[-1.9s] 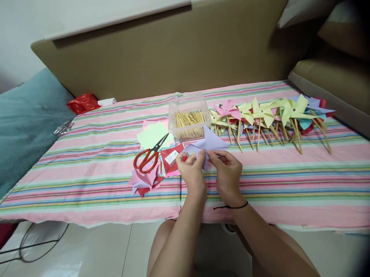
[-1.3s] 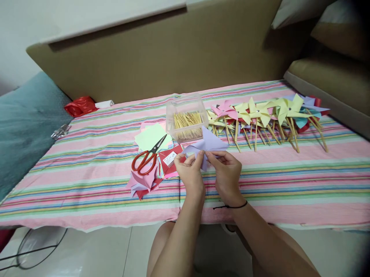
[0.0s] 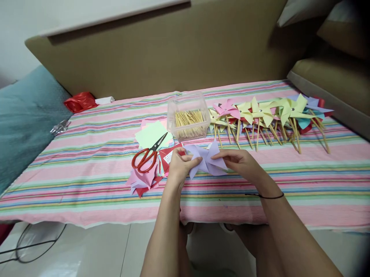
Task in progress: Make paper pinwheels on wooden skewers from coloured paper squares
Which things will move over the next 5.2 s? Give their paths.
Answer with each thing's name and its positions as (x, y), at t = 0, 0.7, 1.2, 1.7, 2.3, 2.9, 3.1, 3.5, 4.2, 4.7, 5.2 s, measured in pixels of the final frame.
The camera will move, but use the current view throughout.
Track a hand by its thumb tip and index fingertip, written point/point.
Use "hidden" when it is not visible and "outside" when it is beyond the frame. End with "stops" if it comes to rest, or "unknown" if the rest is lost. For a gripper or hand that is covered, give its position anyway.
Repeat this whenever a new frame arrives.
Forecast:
purple paper pinwheel: (207, 159) (206, 159) (207, 159) (209, 159) (208, 158) (207, 159) (206, 160) (183, 151) (185, 153) (189, 153) (202, 153)
left hand: (204, 157)/(185, 151) (206, 157)/(187, 151) (208, 157)/(189, 149) (210, 161)/(192, 148) (208, 158)/(191, 148) (207, 161)/(190, 149) (207, 161)/(189, 149) (182, 151)/(164, 145) (184, 154)/(167, 148) (188, 152)/(171, 147) (201, 153)/(183, 146)
right hand: (218, 160)/(214, 159) (208, 160)/(210, 160) (209, 161)/(221, 141) (210, 161)/(220, 137) (210, 158)/(220, 139) (208, 160)/(217, 141) (208, 160)/(216, 141) (219, 146)/(218, 149) (210, 152)/(209, 153) (230, 158)/(229, 161) (227, 161)/(222, 164)

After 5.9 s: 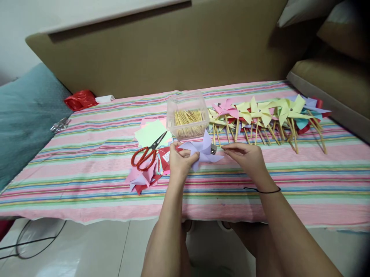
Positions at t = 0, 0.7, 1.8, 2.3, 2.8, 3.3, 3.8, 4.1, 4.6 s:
purple paper pinwheel: (202, 152) (203, 150) (203, 149) (204, 149) (207, 150) stops
left hand: (200, 152)/(182, 146) (203, 153)/(185, 147) (205, 152)/(186, 146) (206, 153)/(187, 146) (207, 154)/(189, 146) (208, 157)/(190, 146) (209, 158)/(192, 147) (208, 155)/(190, 145) (210, 157)/(194, 144)
right hand: (225, 151)/(223, 148) (206, 156)/(206, 154) (208, 153)/(208, 155) (208, 153)/(209, 154) (210, 155)/(223, 141) (211, 157)/(224, 136) (211, 156)/(225, 136) (212, 155)/(223, 134) (210, 155)/(218, 138)

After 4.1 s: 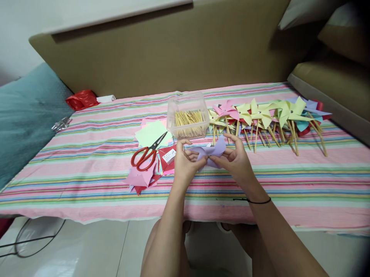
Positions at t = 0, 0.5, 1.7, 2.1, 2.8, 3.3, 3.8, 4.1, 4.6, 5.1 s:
purple paper pinwheel: (209, 153) (207, 153) (160, 153) (160, 152) (191, 156) (198, 160) (196, 159) (195, 158) (197, 162) (200, 159)
wooden skewer: hidden hidden hidden (185, 104) (203, 149) (202, 155) (202, 156) (201, 157) (208, 160) (204, 159)
left hand: (208, 156)/(190, 146) (210, 158)/(193, 145) (158, 150)/(153, 147) (158, 150)/(154, 146) (189, 151)/(175, 138) (198, 154)/(183, 139) (195, 155)/(181, 139) stops
right hand: (212, 157)/(223, 136) (210, 156)/(218, 139) (179, 126)/(181, 122) (184, 105)/(182, 105) (205, 155)/(202, 157) (207, 159)/(204, 160) (207, 161)/(203, 160) (207, 161)/(204, 157) (210, 162)/(204, 158) (211, 164)/(205, 159)

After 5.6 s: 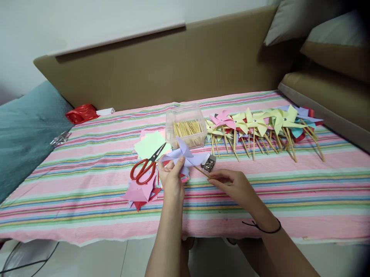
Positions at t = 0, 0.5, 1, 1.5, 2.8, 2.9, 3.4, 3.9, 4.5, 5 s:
purple paper pinwheel: (186, 155) (184, 156) (194, 144) (194, 144) (201, 134) (228, 116) (244, 117) stops
wooden skewer: (202, 171) (201, 176) (209, 165) (210, 169) (214, 155) (235, 143) (247, 136) stops
small clear lid with white label: (168, 168) (168, 168) (168, 168) (168, 168) (168, 168) (168, 168) (168, 168) (168, 168) (168, 170) (145, 172)
silver thumbtack: hidden hidden (194, 143) (194, 143) (201, 133) (229, 115) (244, 116) stops
left hand: (185, 157)/(169, 155) (184, 156)/(168, 157) (182, 152)/(176, 154) (198, 158)/(190, 154) (217, 158)/(213, 156) (215, 156)/(212, 154) (193, 163)/(189, 162) (168, 161)/(165, 162) (174, 169)/(171, 167) (153, 165)/(153, 169)
right hand: (209, 179)/(208, 177) (210, 186)/(210, 190) (217, 178)/(218, 182) (215, 180)/(215, 184) (222, 170)/(221, 174) (238, 158)/(236, 161) (247, 143)/(246, 146) (254, 142)/(251, 145) (180, 178)/(175, 178) (181, 175)/(179, 177)

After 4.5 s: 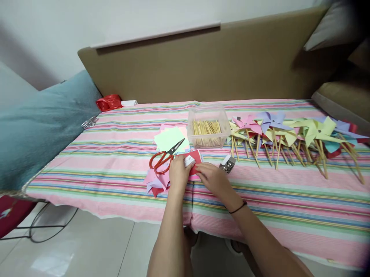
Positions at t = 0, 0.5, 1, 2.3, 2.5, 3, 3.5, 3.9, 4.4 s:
red paper square: (194, 162) (189, 162) (192, 159) (197, 158) (198, 156) (254, 213) hidden hidden hidden
small clear lid with white label: (189, 162) (172, 159) (173, 159) hidden hidden (191, 168) stops
left hand: (192, 163)/(188, 160) (175, 155)/(172, 159) (176, 155)/(174, 160) (196, 153)/(201, 152) (202, 162)/(198, 154) (254, 219)/(245, 194) unknown
right hand: (199, 172)/(192, 171) (199, 169)/(196, 171) (204, 165)/(201, 165) (211, 170)/(205, 170) (218, 171)/(210, 169) (272, 201)/(271, 207) unknown

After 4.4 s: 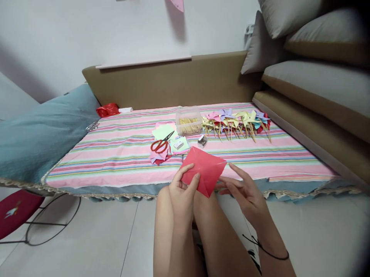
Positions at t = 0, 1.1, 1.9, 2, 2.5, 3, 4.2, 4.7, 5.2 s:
red paper square: (203, 170) (216, 175) (205, 183) (206, 183) (212, 193) (212, 211) (213, 209) (212, 207) (212, 198)
left hand: (200, 174)/(193, 165) (215, 182)/(208, 174) (204, 180)/(187, 175) (206, 181)/(189, 176) (197, 179)/(192, 175) (205, 191)/(199, 179) (213, 193)/(211, 193) (213, 191)/(211, 193) (205, 184)/(197, 176)
right hand: (230, 184)/(229, 166) (224, 182)/(226, 182) (218, 185)/(229, 173) (216, 184)/(228, 171) (217, 190)/(226, 172) (213, 204)/(215, 182) (216, 199)/(218, 176) (214, 198)/(218, 178) (217, 193)/(223, 177)

